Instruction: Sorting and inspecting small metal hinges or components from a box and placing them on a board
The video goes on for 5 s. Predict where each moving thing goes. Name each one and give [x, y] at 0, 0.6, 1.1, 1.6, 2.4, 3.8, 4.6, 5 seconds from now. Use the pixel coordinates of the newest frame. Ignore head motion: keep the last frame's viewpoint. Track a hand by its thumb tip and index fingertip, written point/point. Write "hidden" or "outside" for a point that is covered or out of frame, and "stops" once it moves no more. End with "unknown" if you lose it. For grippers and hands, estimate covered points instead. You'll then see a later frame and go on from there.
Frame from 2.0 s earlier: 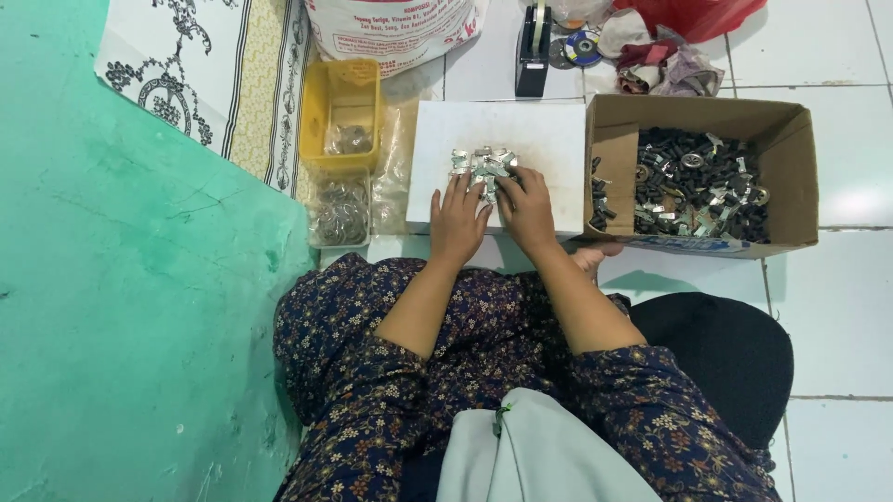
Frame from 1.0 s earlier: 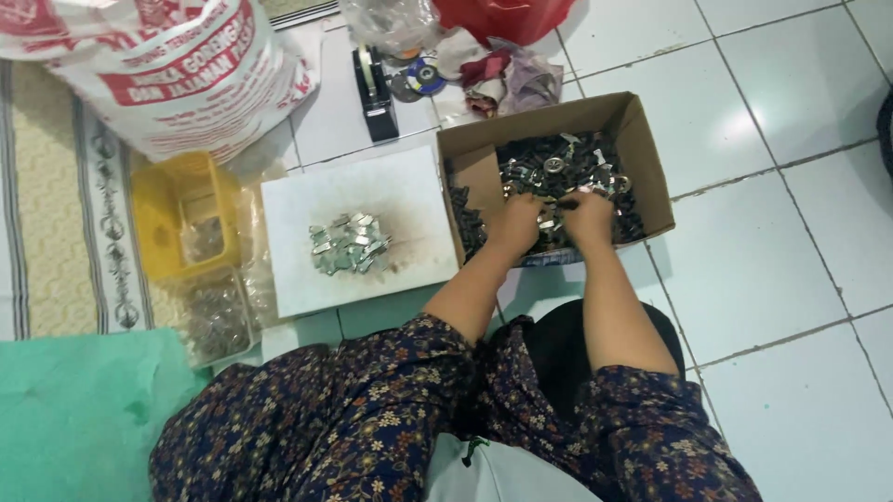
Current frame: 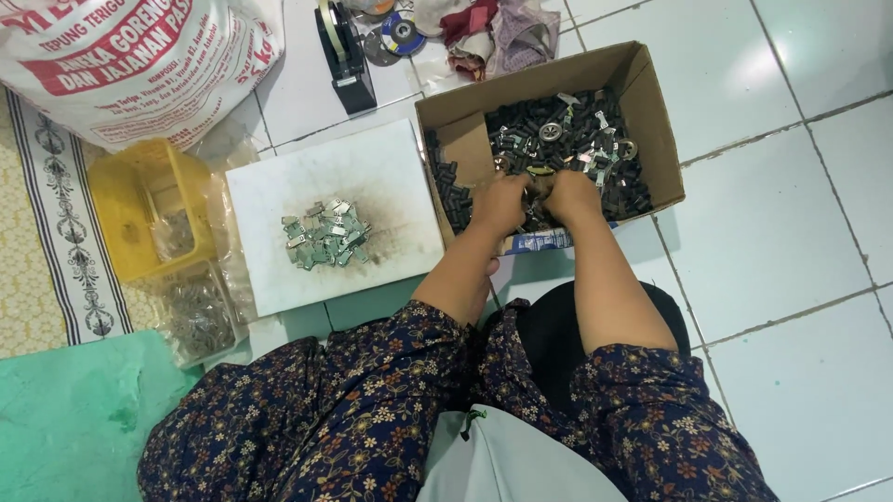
small bunch of silver metal plates: hidden hidden hidden hidden hidden [497, 170] [382, 240] [335, 250]
left hand: [515, 206]/[527, 185] [516, 187]/[523, 176] [515, 183]/[524, 174] [519, 189]/[520, 185] [528, 179]/[524, 176] [504, 173]/[493, 151] [394, 254]/[374, 223] [347, 260]/[327, 238]
right hand: [556, 198]/[550, 191] [558, 199]/[557, 194] [555, 199]/[554, 195] [563, 194]/[562, 190] [540, 200]/[540, 180] [534, 193]/[539, 186] [526, 173]/[537, 154] [398, 235]/[400, 209]

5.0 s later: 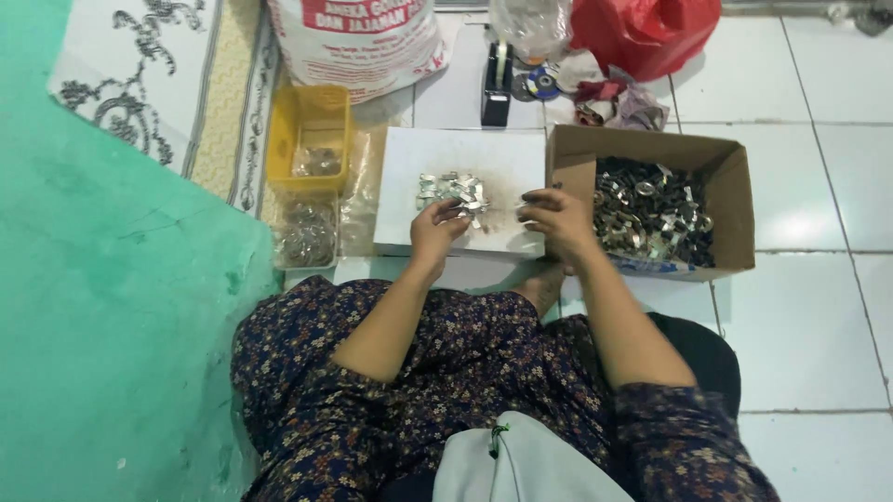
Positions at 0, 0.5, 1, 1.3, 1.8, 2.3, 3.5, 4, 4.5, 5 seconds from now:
pile of small silver metal plates: [451, 192] [452, 191] [442, 183] [437, 174] [457, 192] stops
small bunch of silver metal plates: [458, 211] [441, 178] hidden hidden hidden hidden hidden hidden hidden hidden
left hand: [467, 221]/[451, 201] [444, 188]/[433, 163] [429, 185]/[427, 159] [432, 197]/[438, 182] [420, 188]/[421, 168] [592, 207]/[606, 193] [648, 216]/[643, 211] [641, 221]/[634, 217] [633, 230]/[631, 219] [628, 229]/[628, 212]
right hand: [521, 213]/[526, 196] [453, 184]/[457, 167] [452, 183]/[448, 163] [441, 188]/[433, 170] [538, 169]/[540, 153] [673, 233]/[680, 219] [655, 237]/[661, 229] [675, 250]/[685, 251] [668, 244]/[669, 248] [650, 224]/[653, 218]

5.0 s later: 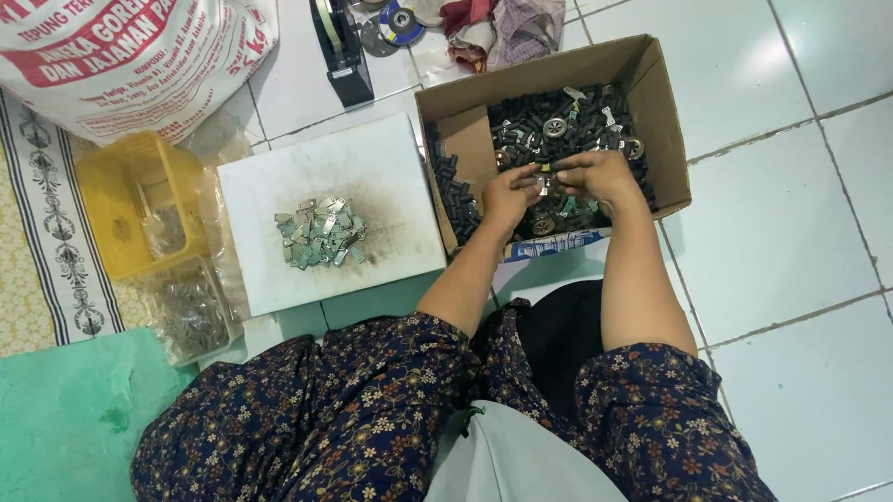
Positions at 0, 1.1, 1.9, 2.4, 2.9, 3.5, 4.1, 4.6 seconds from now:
small bunch of silver metal plates: [543, 179] [536, 181] [531, 181] [489, 172] [359, 225] hidden hidden hidden
left hand: [539, 189]/[535, 166] [537, 184]/[532, 169] [534, 184]/[528, 169] [491, 177]/[482, 159] [361, 234]/[348, 220] [291, 247]/[280, 227] [308, 225]/[293, 209] [522, 202]/[534, 188]
right hand: [559, 177]/[563, 165] [595, 181]/[597, 178] [573, 177]/[575, 172] [496, 174]/[499, 161] [370, 227]/[369, 213] [385, 223]/[372, 207] [506, 168]/[507, 147] [580, 202]/[574, 190]

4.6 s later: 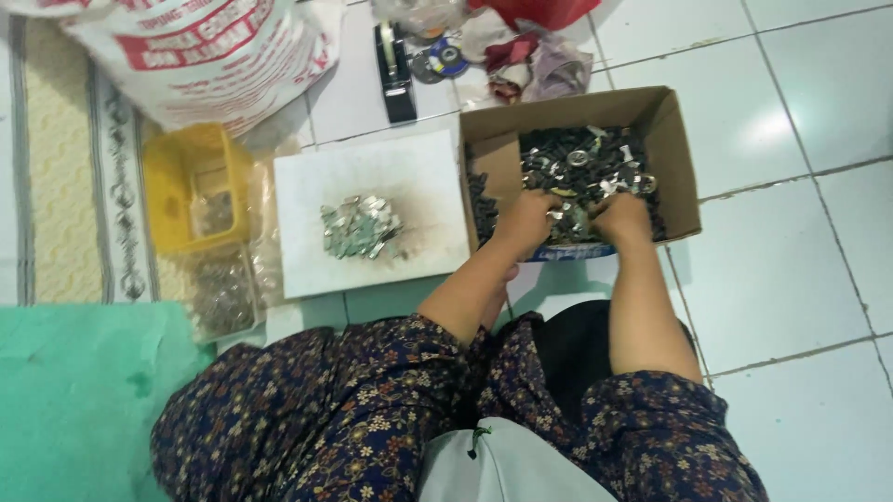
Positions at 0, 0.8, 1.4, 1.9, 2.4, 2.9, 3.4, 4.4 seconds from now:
small bunch of silver metal plates: hidden [558, 200] [557, 193] [560, 205] [557, 204] [560, 205] [560, 203] [553, 178]
left hand: [548, 217]/[561, 206] [551, 205]/[556, 189] [553, 195]/[548, 182] [560, 203]/[556, 195] [562, 209]/[558, 195] [561, 212]/[566, 194] [560, 207]/[565, 198] [547, 179]/[543, 167]
right hand: [602, 225]/[596, 213] [574, 200]/[572, 194] [571, 199]/[575, 187] [627, 198]/[626, 182] [621, 193]/[623, 179] [587, 211]/[588, 201] [609, 205]/[604, 198] [561, 189]/[561, 189]

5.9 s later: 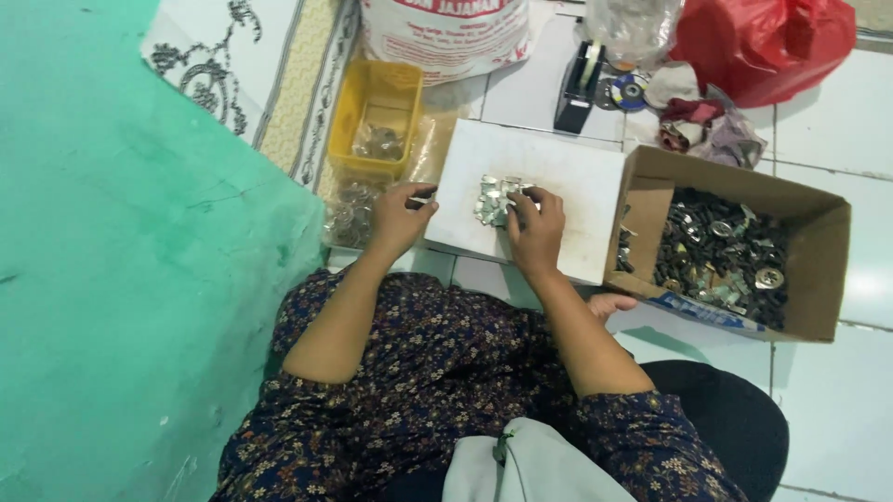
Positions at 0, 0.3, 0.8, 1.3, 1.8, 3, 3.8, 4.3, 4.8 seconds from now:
small clear plastic bag: hidden hidden [405, 171] [403, 173] [398, 199] [422, 197] [440, 197] [435, 181] [457, 193]
pile of small silver metal plates: [502, 202] [534, 196] stops
left hand: [434, 207]/[433, 188] [392, 203]/[392, 190] [395, 214]/[399, 218] [384, 207]/[389, 211] [390, 210]/[383, 188] [431, 200]/[425, 203] [424, 224]/[419, 210] [425, 199]/[420, 199] [450, 226]/[461, 222]
right hand: [511, 207]/[509, 195] [418, 202]/[411, 191] [405, 217]/[413, 212] [401, 211]/[403, 205] [397, 197]/[399, 194] [414, 222]/[432, 201] [446, 237]/[449, 215] [454, 214]/[451, 184] [475, 207]/[478, 167]

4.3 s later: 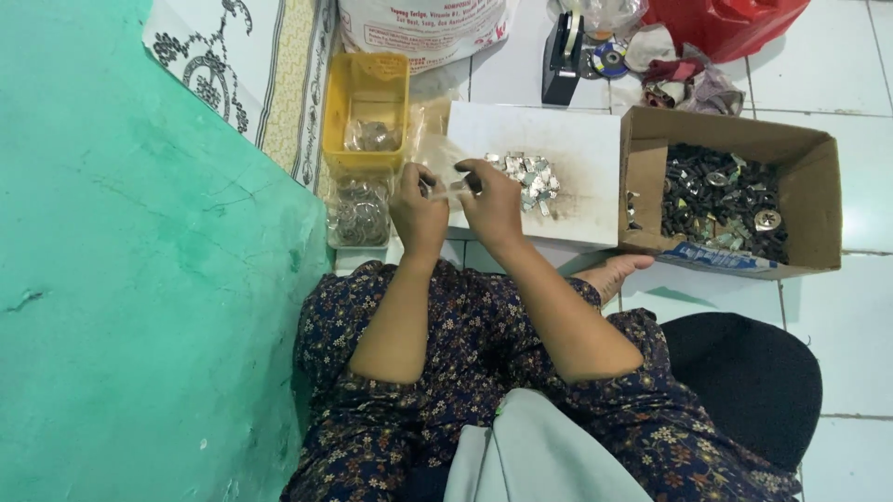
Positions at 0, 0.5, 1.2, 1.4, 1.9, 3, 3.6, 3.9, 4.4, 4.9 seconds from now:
small clear plastic bag: [442, 165] [463, 175] [427, 154] [450, 156] [466, 159] [471, 156] [460, 174] [465, 175] [468, 176] [474, 176]
pile of small silver metal plates: [527, 181] [527, 181] [505, 179] [503, 174] [507, 175] [542, 206] stops
small bunch of silver metal plates: hidden hidden hidden hidden [522, 171] [510, 163] [499, 168] [499, 168] [495, 179] [487, 167]
left hand: [433, 184]/[430, 183] [459, 209]/[472, 202] [418, 184]/[425, 165] [463, 195]/[471, 175] [478, 201]/[480, 196] [480, 199]/[477, 178] [493, 199]/[489, 166] [503, 202]/[490, 164] [500, 197]/[485, 158] [496, 189]/[490, 170]
right hand: [462, 196]/[458, 166] [481, 188]/[481, 148] [496, 200]/[530, 157] [499, 200]/[520, 158] [528, 186]/[529, 161] [519, 181]/[525, 167] [510, 184]/[507, 162] [511, 178]/[509, 159] [501, 182]/[502, 166] [497, 188]/[492, 173]

